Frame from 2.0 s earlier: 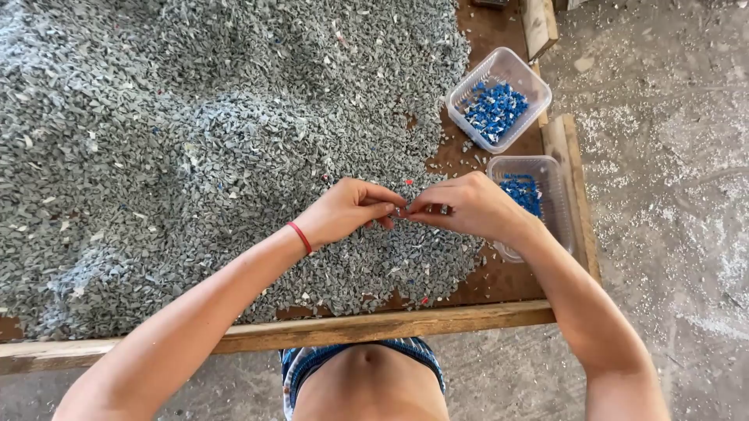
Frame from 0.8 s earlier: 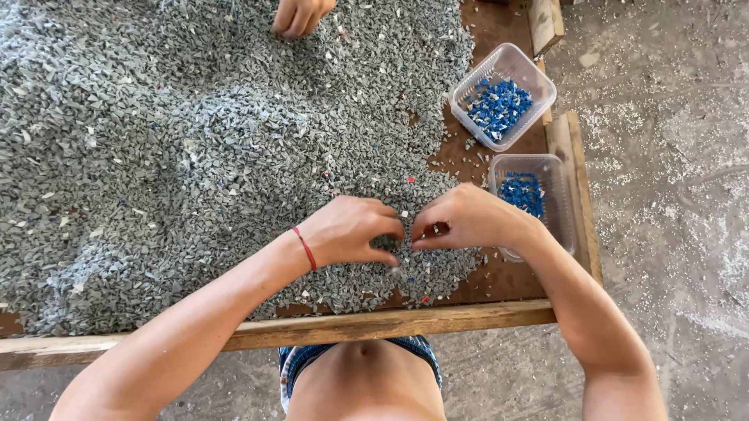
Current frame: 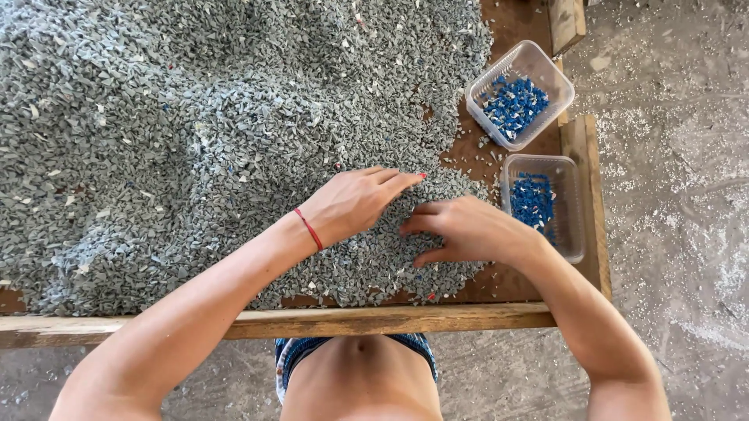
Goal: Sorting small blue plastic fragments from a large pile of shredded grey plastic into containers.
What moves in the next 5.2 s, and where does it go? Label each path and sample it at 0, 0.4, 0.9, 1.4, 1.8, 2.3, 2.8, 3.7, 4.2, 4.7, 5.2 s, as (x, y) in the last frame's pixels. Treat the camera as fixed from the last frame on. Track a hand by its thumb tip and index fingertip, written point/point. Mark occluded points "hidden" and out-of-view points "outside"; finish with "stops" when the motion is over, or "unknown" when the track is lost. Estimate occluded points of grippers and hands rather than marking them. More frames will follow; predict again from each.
small blue plastic fragment: hidden hidden hidden (359, 242) (374, 248) (372, 249) (370, 248) (397, 224) (431, 188) (470, 182) (530, 204)
left hand: (398, 196)/(410, 188) (383, 258)/(387, 240) (401, 206)/(406, 179) (353, 253)/(364, 235) (368, 251)/(375, 241) (368, 254)/(375, 243) (366, 252)/(372, 245) (374, 213)/(390, 219) (372, 231)/(377, 225) (370, 226)/(372, 222) (367, 225)/(366, 227)
right hand: (413, 264)/(409, 235) (424, 213)/(415, 208) (417, 219)/(414, 214) (408, 237)/(409, 226) (403, 235)/(403, 233) (371, 259)/(379, 250) (378, 259)/(378, 251) (408, 227)/(401, 224) (437, 193)/(429, 189) (482, 189)/(470, 177) (535, 209)/(524, 205)

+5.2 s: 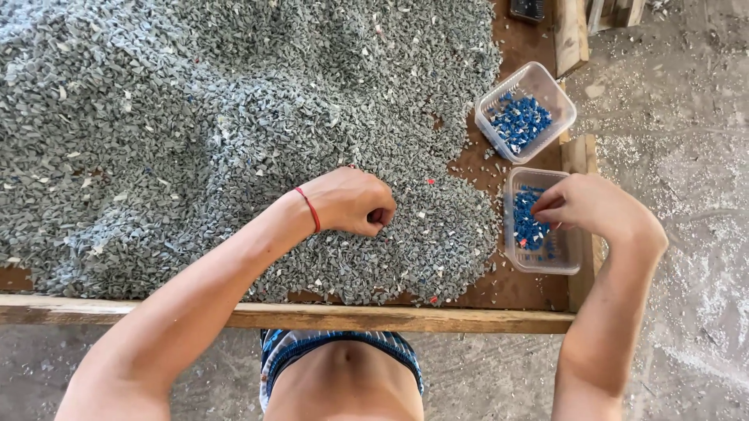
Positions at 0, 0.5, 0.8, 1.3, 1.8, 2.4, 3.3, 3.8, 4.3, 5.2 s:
small red plastic fragment: (433, 299) (433, 299) (433, 299) (433, 299) (433, 299) (433, 299) (429, 282) hidden hidden hidden
left hand: (376, 225)/(375, 227) (375, 227)/(376, 227) (377, 227)/(374, 227) (409, 225)/(409, 219) (413, 232)/(411, 229) (405, 279)/(418, 267) (392, 202)/(433, 209) (390, 203)/(433, 213) (385, 205)/(427, 210) (386, 214)/(421, 223)
right hand: (539, 219)/(528, 214) (523, 211)/(526, 210) (529, 165)/(531, 158) (415, 223)/(417, 220) (449, 222)/(449, 218) (517, 220)/(514, 218) (426, 297)/(425, 284) (423, 284)/(429, 278) (442, 262)/(432, 257) (482, 243)/(473, 243)

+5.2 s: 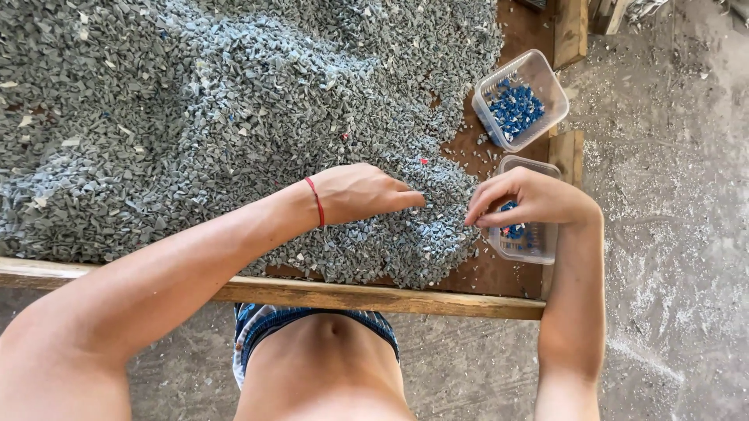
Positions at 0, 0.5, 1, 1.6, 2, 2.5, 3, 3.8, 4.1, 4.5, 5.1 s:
left hand: (379, 191)/(415, 203) (409, 188)/(425, 173) (419, 181)/(427, 177) (399, 233)/(408, 215) (401, 220)/(393, 212) (413, 197)/(409, 197) (415, 182)/(426, 191) (387, 216)/(389, 213) (382, 206)/(385, 204) (376, 201)/(377, 200) (373, 203)/(371, 199)
right hand: (476, 227)/(467, 227) (459, 209)/(448, 203) (525, 213)/(521, 209) (518, 188)/(531, 203) (467, 196)/(472, 199) (446, 201)/(448, 198) (432, 198)/(430, 192) (425, 211)/(426, 202) (411, 213)/(416, 207) (392, 217)/(398, 211) (392, 213)/(397, 208)

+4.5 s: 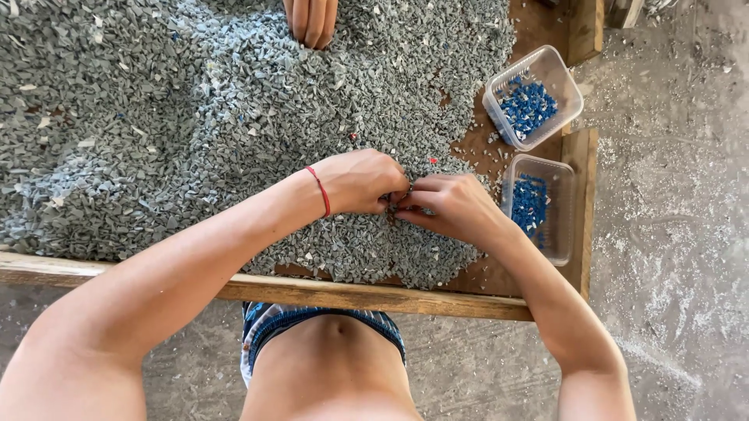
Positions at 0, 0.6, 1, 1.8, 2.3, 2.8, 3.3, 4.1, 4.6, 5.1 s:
left hand: (384, 200)/(385, 199) (381, 202)/(379, 198) (385, 205)/(384, 204) (416, 228)/(423, 219) (404, 200)/(410, 193) (402, 197)/(405, 191) (404, 203)/(404, 195) (397, 197)/(404, 202) (407, 197)/(424, 199) (401, 223)/(409, 221)
right hand: (400, 216)/(406, 210) (401, 212)/(405, 208) (509, 203)/(513, 193) (448, 256)/(449, 232) (427, 245)/(435, 226) (429, 237)/(431, 228) (450, 227)/(444, 226) (458, 214)/(453, 209) (547, 200)/(538, 192) (460, 236)/(465, 225)

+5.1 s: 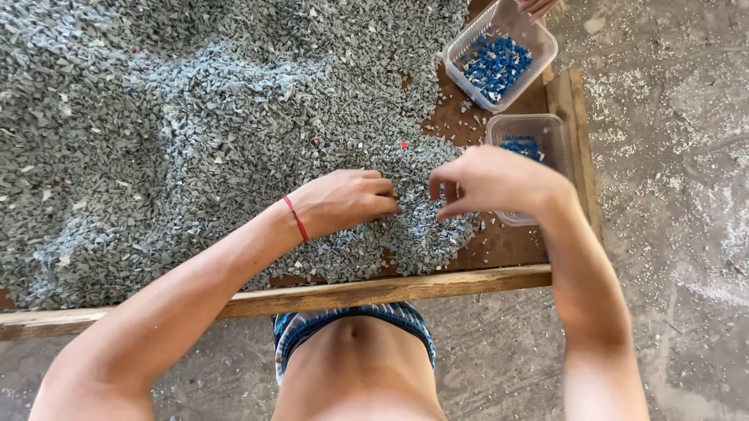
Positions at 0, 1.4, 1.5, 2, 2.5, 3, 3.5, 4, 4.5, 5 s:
left hand: (382, 213)/(391, 210) (379, 218)/(372, 204) (377, 214)/(373, 201) (367, 199)/(366, 191) (362, 192)/(364, 188) stops
right hand: (437, 215)/(442, 202) (384, 227)/(388, 216) (388, 224)/(392, 215) (389, 211)/(391, 205) (386, 208)/(393, 205) (389, 218)/(388, 209) (387, 215)/(395, 211) (392, 216)/(393, 211) (393, 217)/(398, 210) (393, 215)/(402, 211)

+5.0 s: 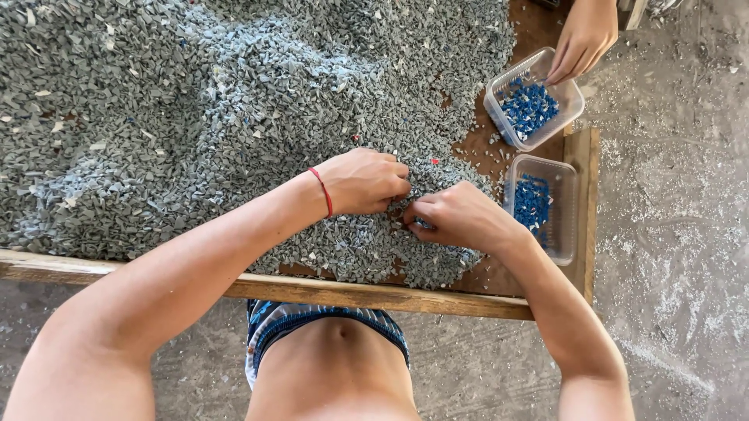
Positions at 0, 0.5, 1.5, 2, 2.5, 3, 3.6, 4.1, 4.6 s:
left hand: (385, 199)/(390, 194) (385, 198)/(393, 193) (387, 197)/(394, 193) (395, 201)/(403, 189) (407, 279)/(437, 255) (413, 211)/(432, 229) (403, 178)/(450, 192) (395, 176)/(427, 190) (407, 188)/(408, 189)
right hand: (415, 226)/(424, 224) (413, 228)/(420, 225) (415, 231)/(420, 227) (442, 218)/(454, 202) (449, 272)/(440, 237) (465, 198)/(443, 185) (468, 204)/(471, 196) (468, 220)/(486, 215) (470, 226)/(480, 222)

